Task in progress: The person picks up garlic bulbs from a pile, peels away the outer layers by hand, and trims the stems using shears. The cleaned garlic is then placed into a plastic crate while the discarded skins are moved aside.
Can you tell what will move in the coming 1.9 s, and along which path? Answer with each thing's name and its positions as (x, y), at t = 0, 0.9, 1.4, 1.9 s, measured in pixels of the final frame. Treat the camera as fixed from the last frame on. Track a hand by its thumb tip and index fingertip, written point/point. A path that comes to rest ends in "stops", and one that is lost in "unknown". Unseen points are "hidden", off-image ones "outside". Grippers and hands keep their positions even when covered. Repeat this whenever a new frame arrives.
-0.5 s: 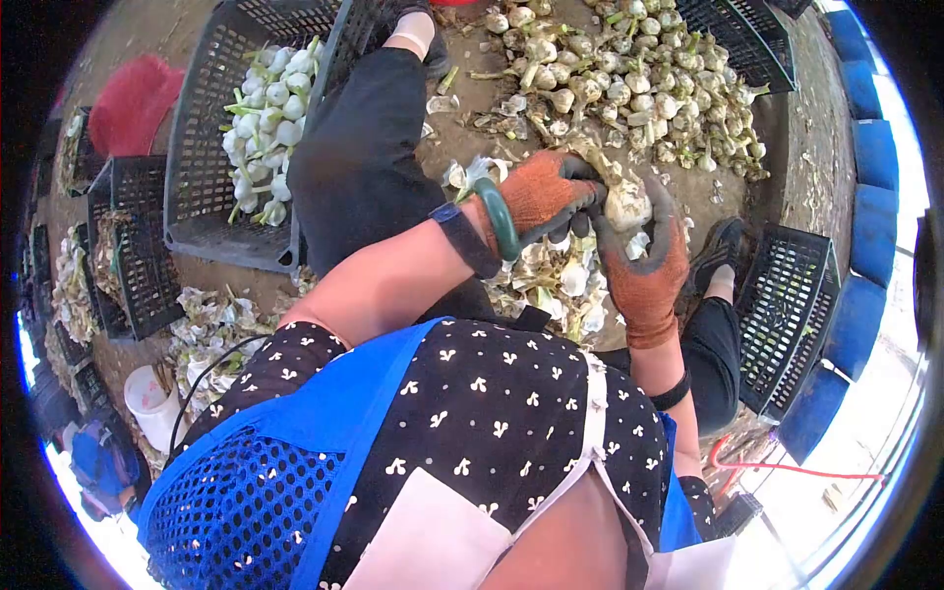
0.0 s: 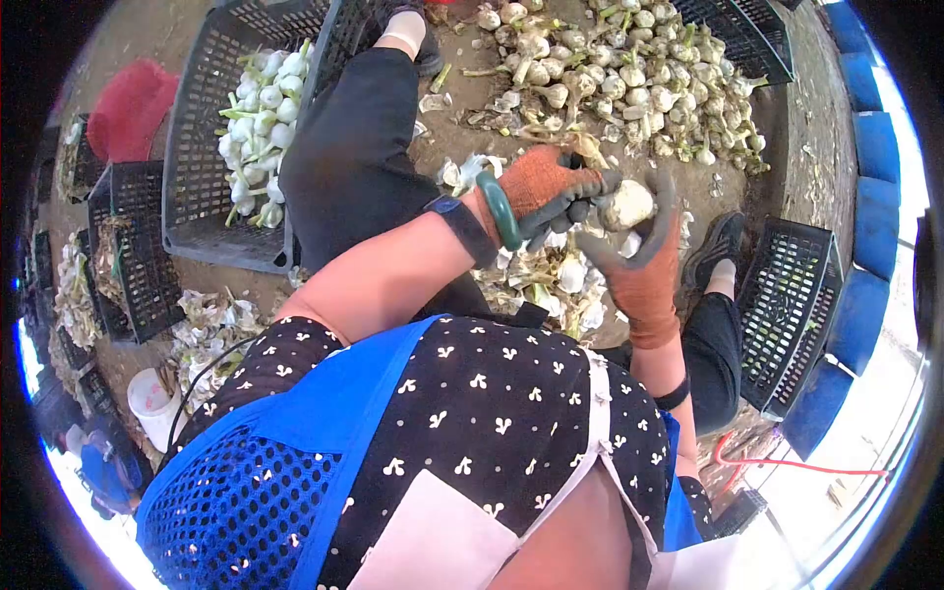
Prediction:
garlic bulb with stem: (628, 204) (644, 248) (620, 215) (617, 218)
outer garlic skin: (587, 152) (574, 116) hidden hidden
left hand: (613, 191)/(604, 191) (578, 138)/(575, 146) (597, 215)/(609, 189) (589, 213)/(605, 187)
right hand: (635, 209)/(623, 188) (672, 200)/(639, 205) (631, 218)/(617, 192) (639, 216)/(617, 200)

